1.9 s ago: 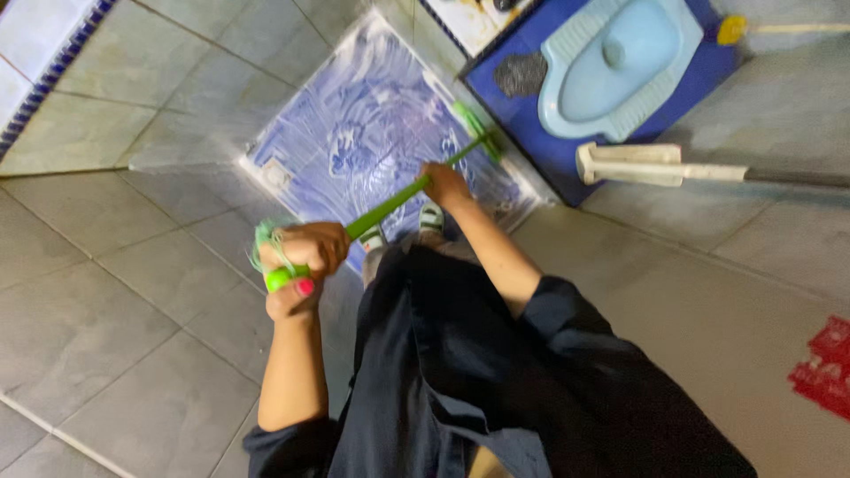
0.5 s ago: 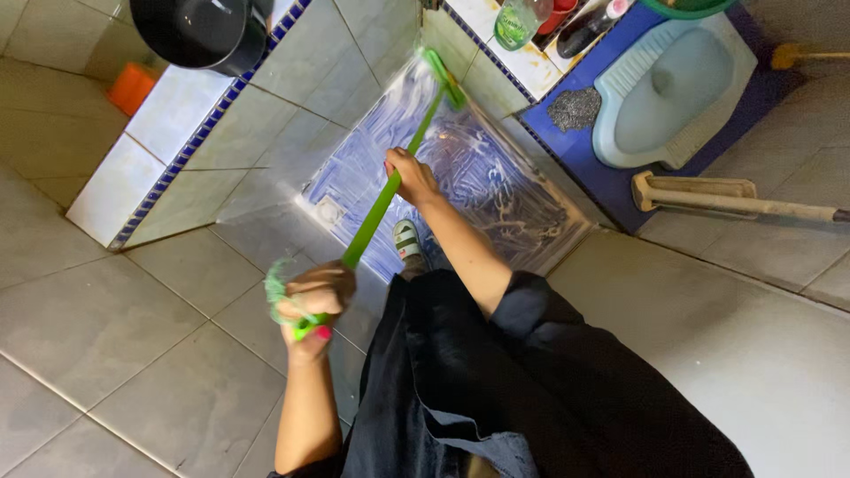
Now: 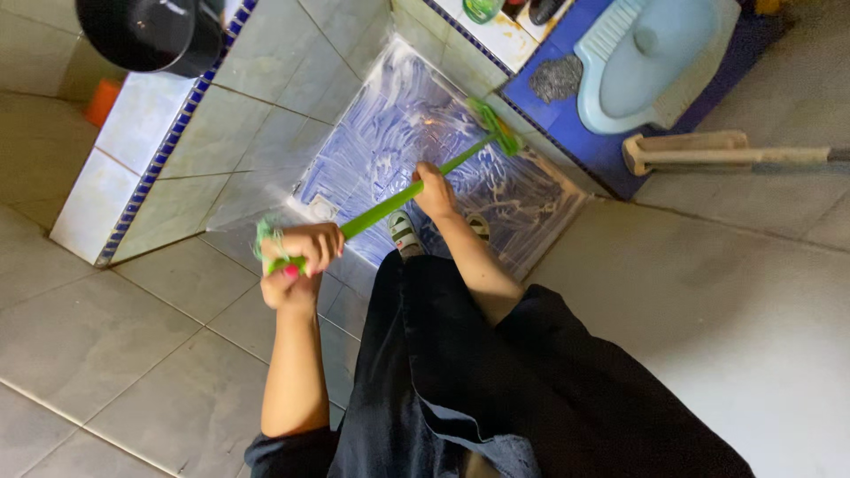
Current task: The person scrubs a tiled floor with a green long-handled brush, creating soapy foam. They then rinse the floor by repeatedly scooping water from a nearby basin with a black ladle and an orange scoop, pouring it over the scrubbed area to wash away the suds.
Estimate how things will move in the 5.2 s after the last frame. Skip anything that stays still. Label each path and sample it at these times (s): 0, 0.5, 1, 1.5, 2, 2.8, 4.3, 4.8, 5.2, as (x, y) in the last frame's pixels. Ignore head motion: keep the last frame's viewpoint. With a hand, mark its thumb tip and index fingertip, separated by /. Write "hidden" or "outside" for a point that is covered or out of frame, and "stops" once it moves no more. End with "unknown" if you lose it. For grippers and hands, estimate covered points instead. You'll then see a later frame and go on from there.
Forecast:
green long-handled scrub brush: (402, 198) (436, 216) (384, 179) (386, 183) (398, 174) (361, 169) (371, 283) (390, 269) (373, 328)
left hand: (297, 272)/(303, 272) (360, 266)/(354, 260) (280, 247)/(294, 240) (335, 279)/(333, 255) (293, 186)/(305, 187) (359, 304)/(356, 282) (426, 467)/(431, 457) outside outside
right hand: (417, 178)/(421, 176) (438, 199)/(444, 203) (385, 176)/(393, 179) (381, 166)/(385, 165) (405, 172)/(413, 175) (350, 148)/(363, 151) (391, 253)/(386, 254) (405, 238)/(400, 236) (379, 294)/(374, 295)

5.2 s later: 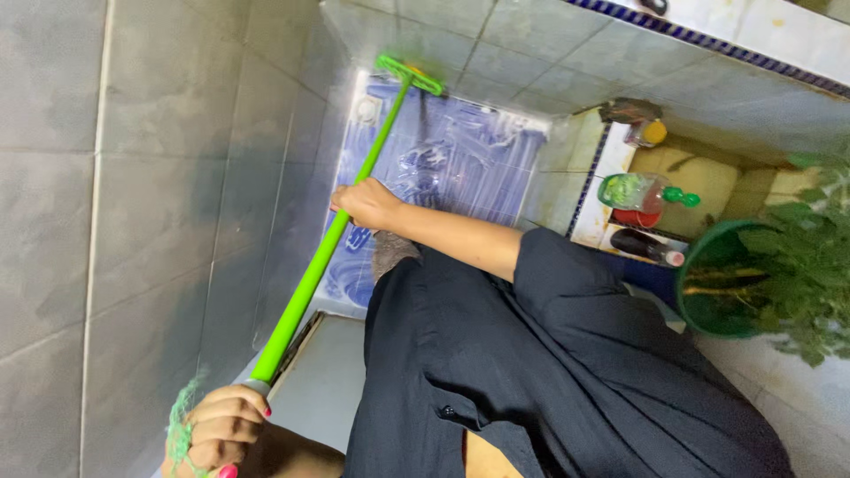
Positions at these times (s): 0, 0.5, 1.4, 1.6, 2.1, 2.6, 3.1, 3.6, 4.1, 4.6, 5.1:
green long-handled scrub brush: (337, 227) (338, 232) (384, 231) (377, 237) (336, 247) (318, 238) (360, 230) (384, 250) (399, 259) (325, 274) (318, 275)
left hand: (231, 464)/(229, 448) (260, 447)/(258, 444) (356, 356)/(353, 348) (348, 360)/(344, 355) (264, 415)/(263, 407) (254, 412)/(256, 402) (286, 393)/(286, 386) (264, 445)/(270, 429) (267, 453)/(278, 436) outside outside
right hand: (350, 214)/(348, 209) (342, 213)/(346, 208) (389, 186)/(375, 193) (380, 176)/(375, 184) (353, 184)/(365, 196) (333, 186)/(351, 192) (366, 183)/(381, 188) (393, 204)/(401, 207) (414, 208)/(421, 211) (336, 217)/(348, 219) (331, 217)/(342, 218)

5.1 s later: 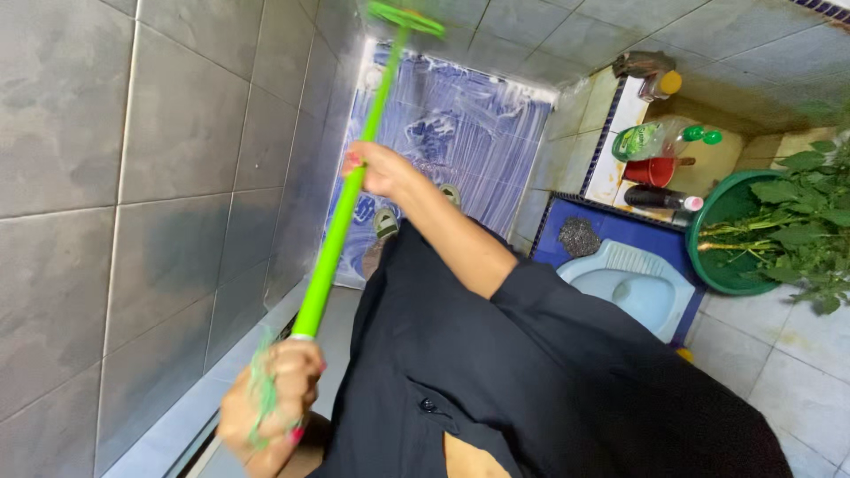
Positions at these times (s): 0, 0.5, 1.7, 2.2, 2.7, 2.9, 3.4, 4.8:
green long-handled scrub brush: (352, 186) (463, 183) (529, 171) (454, 181) (373, 169) (403, 153) (381, 154) (472, 138)
left hand: (292, 449)/(293, 411) (388, 303)/(385, 298) (539, 244)/(528, 236) (415, 267)/(413, 252) (339, 254)/(337, 254) (358, 232)/(356, 229) (352, 237)/(344, 238) (430, 180)/(421, 180)
right hand: (353, 157)/(365, 158) (467, 151)/(475, 158) (503, 141)/(503, 144) (439, 162)/(440, 164) (391, 150)/(392, 151) (397, 145)/(399, 146) (370, 147)/(372, 146) (464, 127)/(466, 128)

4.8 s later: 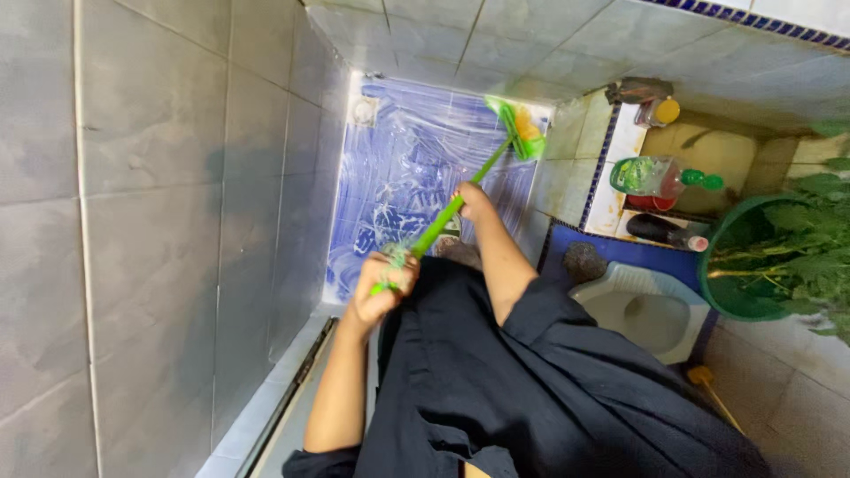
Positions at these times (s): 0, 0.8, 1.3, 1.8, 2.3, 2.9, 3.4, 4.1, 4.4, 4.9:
green long-handled scrub brush: (450, 210) (454, 232) (436, 249) (495, 206) (502, 208) (412, 249) (395, 265) (409, 263) (479, 248) (462, 210)
left hand: (396, 298)/(389, 292) (371, 418)/(371, 407) outside (450, 351)/(442, 349) (455, 359)/(443, 350) outside outside outside (386, 408)/(391, 406) (403, 280)/(401, 282)
right hand: (449, 178)/(451, 179) (455, 180)/(454, 189) (441, 194)/(454, 200) (472, 170)/(486, 173) (479, 176)/(484, 180) (396, 209)/(402, 212) (390, 226)/(398, 229) (391, 209)/(395, 213) (464, 214)/(462, 215) (476, 161)/(464, 173)

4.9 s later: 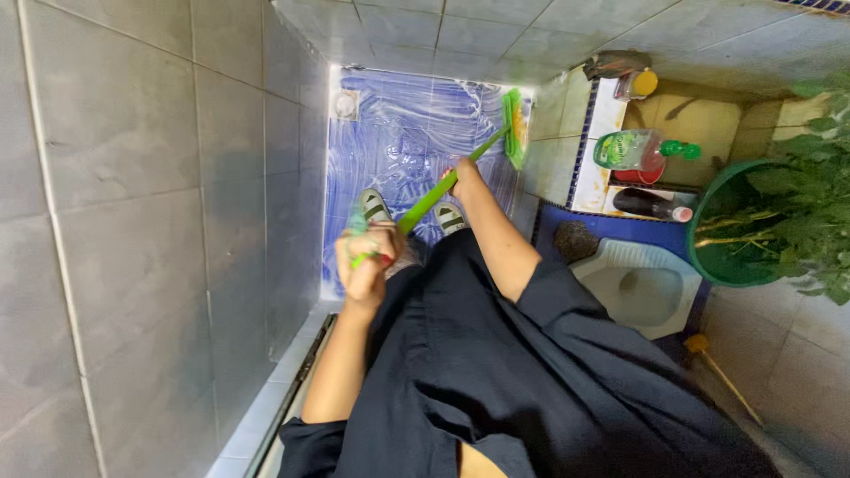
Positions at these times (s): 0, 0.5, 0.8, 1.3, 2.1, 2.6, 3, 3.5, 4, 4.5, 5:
green long-handled scrub brush: (441, 187) (325, 158) (421, 151) (335, 154) (307, 179) (480, 292) (494, 258) (499, 301) (476, 198) (448, 109) (312, 114)
left hand: (378, 260)/(377, 262) (184, 246)/(188, 256) (315, 201)/(321, 208) (186, 280)/(188, 265) (128, 323)/(140, 311) (492, 301)/(480, 301) (473, 385)/(482, 374) (527, 383)/(514, 367) (428, 223)/(424, 217) (369, 120)/(370, 128) (283, 153)/(276, 152)
right hand: (456, 138)/(444, 151) (352, 130)/(343, 139) (441, 123)/(433, 133) (357, 141)/(352, 150) (332, 152)/(324, 155) (485, 271)/(479, 263) (486, 213)/(480, 213) (483, 258)/(481, 257) (464, 177)/(461, 175) (439, 100)/(431, 103) (317, 111)/(315, 115)

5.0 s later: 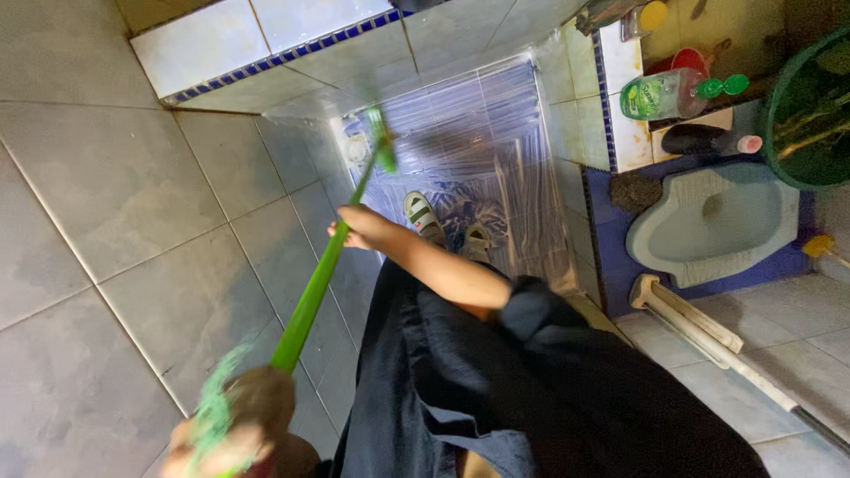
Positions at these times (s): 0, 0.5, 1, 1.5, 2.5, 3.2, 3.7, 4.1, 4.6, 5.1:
green long-handled scrub brush: (337, 240) (354, 225) (304, 218) (350, 269) (483, 432) (490, 428) (477, 427) (478, 370) (570, 469) (487, 335)
left hand: (335, 361)/(328, 354) (291, 376)/(293, 367) (226, 367)/(243, 362) (279, 370)/(313, 369) outside outside outside outside outside (558, 464)/(568, 449)
right hand: (338, 208)/(338, 210) (362, 186)/(362, 190) (347, 203)/(337, 177) (350, 230)/(345, 229) (481, 376)/(476, 375) (471, 358)/(466, 355) (469, 371)/(466, 363) (470, 327)/(465, 317) (555, 401)/(547, 398) (477, 284)/(471, 280)

